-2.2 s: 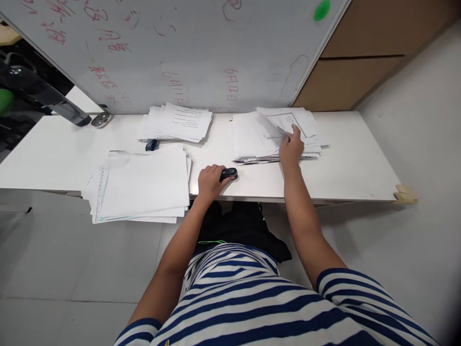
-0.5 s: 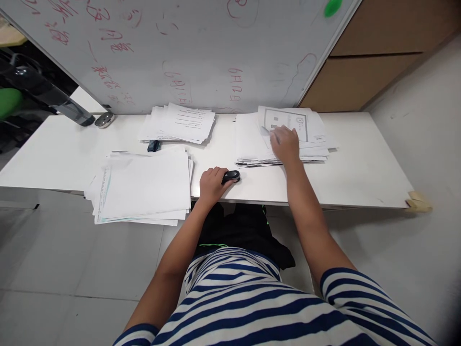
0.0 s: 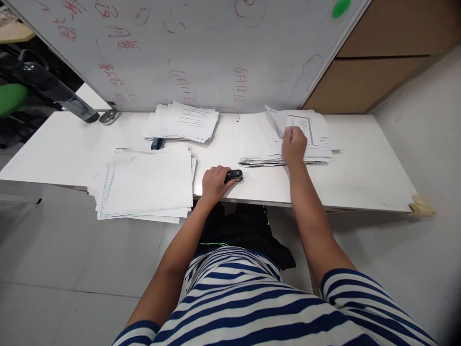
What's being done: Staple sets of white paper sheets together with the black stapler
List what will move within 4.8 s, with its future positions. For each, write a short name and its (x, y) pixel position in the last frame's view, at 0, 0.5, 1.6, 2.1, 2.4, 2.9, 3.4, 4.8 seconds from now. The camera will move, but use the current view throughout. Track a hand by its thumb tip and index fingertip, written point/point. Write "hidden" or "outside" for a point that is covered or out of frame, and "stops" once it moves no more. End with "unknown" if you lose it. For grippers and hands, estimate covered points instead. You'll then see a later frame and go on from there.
black stapler: (230, 176) (229, 177) (226, 188) stops
set of white paper sheets: (288, 123) (294, 115) (283, 157) (284, 158) (284, 159) (283, 165) (280, 165) (268, 153)
left hand: (238, 179)/(230, 171) (236, 178)/(229, 171) (283, 175)/(255, 134) (284, 175)/(258, 136) (285, 175)/(257, 136) (285, 180)/(261, 141) (281, 180)/(262, 144) (282, 185)/(273, 161)
right hand: (289, 127)/(283, 132) (332, 124)/(313, 124) (336, 160)/(302, 143) (339, 163)/(301, 142) (335, 164)/(304, 151) (331, 162)/(311, 177) (326, 170)/(304, 171) (308, 169)/(301, 176)

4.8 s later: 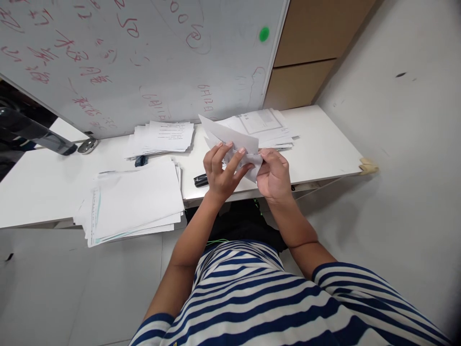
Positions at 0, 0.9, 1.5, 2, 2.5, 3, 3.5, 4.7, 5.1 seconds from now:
set of white paper sheets: (233, 145) (236, 144) (248, 141) (381, 151) (273, 137) (245, 149) (253, 153) (260, 160) (271, 185)
left hand: (252, 169)/(241, 151) (244, 168)/(234, 169) (248, 164)/(239, 166) (231, 100)/(223, 107) (256, 150)/(252, 139) (235, 154)/(231, 151) (237, 161)/(235, 160) (250, 168)/(248, 164) (218, 178)/(212, 173)
right hand: (262, 149)/(260, 156) (270, 143)/(261, 149) (277, 147)/(278, 145) (428, 173)/(424, 168) (306, 135)/(309, 124) (262, 155)/(261, 156) (265, 167)/(269, 162) (272, 183)/(270, 176) (290, 193)/(290, 191)

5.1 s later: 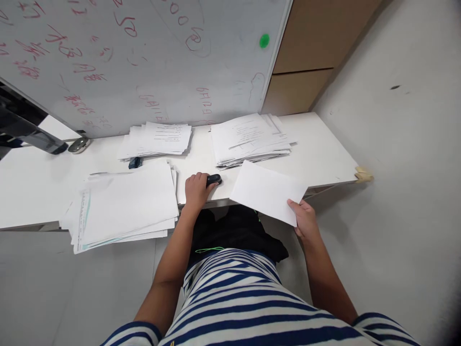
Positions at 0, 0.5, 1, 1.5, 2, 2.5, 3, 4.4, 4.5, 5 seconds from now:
set of white paper sheets: (268, 191) (245, 199) (245, 193) (245, 191) (267, 193) (213, 167) (152, 137) stops
right hand: (287, 199)/(287, 197) (264, 198)/(262, 196) (262, 184)/(259, 181) (262, 184)/(260, 186) (293, 187)/(292, 186) (236, 160)/(236, 158) (175, 133)/(178, 119) (236, 148)/(239, 140) (237, 146)/(239, 141) (249, 140)/(246, 141)

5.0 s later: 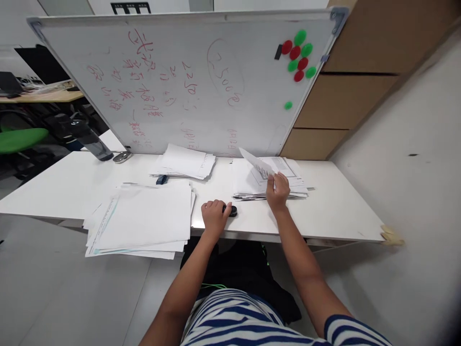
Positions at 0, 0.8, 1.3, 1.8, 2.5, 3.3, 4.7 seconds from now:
set of white sheets with printed text: (260, 167) (274, 198) (268, 204) (259, 197) (268, 229) (258, 222) (260, 224)
left hand: (228, 203)/(224, 208) (252, 203)/(249, 199) (256, 209)/(256, 207) (259, 212)/(258, 205) (223, 210)/(219, 203) (230, 204)/(228, 194) (234, 187)/(233, 195)
right hand: (271, 178)/(267, 178) (271, 209)/(270, 202) (267, 212)/(265, 209) (274, 226)/(273, 218) (292, 239)/(290, 234) (279, 217)/(276, 218) (282, 217)/(280, 221)

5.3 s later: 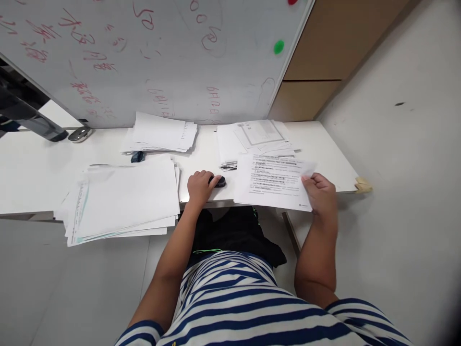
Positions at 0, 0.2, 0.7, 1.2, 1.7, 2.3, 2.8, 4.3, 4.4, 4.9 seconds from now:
set of white sheets with printed text: (274, 181) (268, 185) (214, 151) (184, 140) (161, 132) stops
set of white sheets with gray border print: (259, 133) (259, 133) (259, 133) (259, 133) (261, 134) (264, 136) (266, 136) hidden (268, 128) (251, 159)
left hand: (219, 176)/(213, 179) (223, 183)/(214, 179) (224, 184)/(213, 178) (224, 186)/(213, 181) (224, 184)/(213, 181) (223, 184)/(212, 179) (224, 183)/(212, 180) (224, 181)/(213, 171) (228, 181)/(214, 163) (227, 166)/(219, 175)
right hand: (300, 177)/(298, 176) (294, 181)/(293, 179) (239, 146)/(239, 148) unknown

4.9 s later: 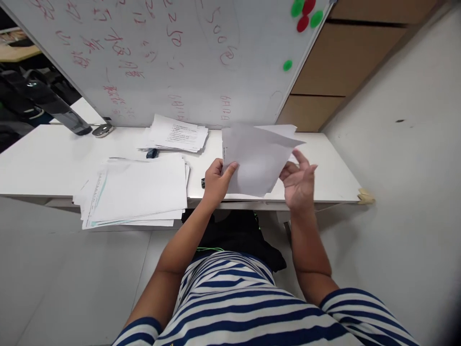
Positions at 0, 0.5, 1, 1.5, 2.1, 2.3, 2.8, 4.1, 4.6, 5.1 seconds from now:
black stapler: (205, 183) (205, 183) (205, 183) (205, 183) (205, 183) (221, 179) stops
set of white sheets with gray border print: (258, 159) (253, 157) (254, 169) (248, 171) (261, 170) (270, 183) (258, 198) (258, 195) stops
left hand: (235, 164)/(228, 172) (235, 165)/(231, 159) (243, 180)/(242, 178) (238, 179)/(238, 178) (237, 180)/(237, 175) (228, 182)/(223, 171) (225, 186)/(220, 178) stops
right hand: (307, 162)/(286, 151) (264, 177)/(264, 175) (257, 183)/(258, 180) (254, 188)/(255, 185) (276, 194)/(276, 191) (286, 198)/(286, 195) (277, 206)/(275, 201) (279, 201)/(278, 196) (278, 200)/(276, 197) (282, 199)/(280, 193)

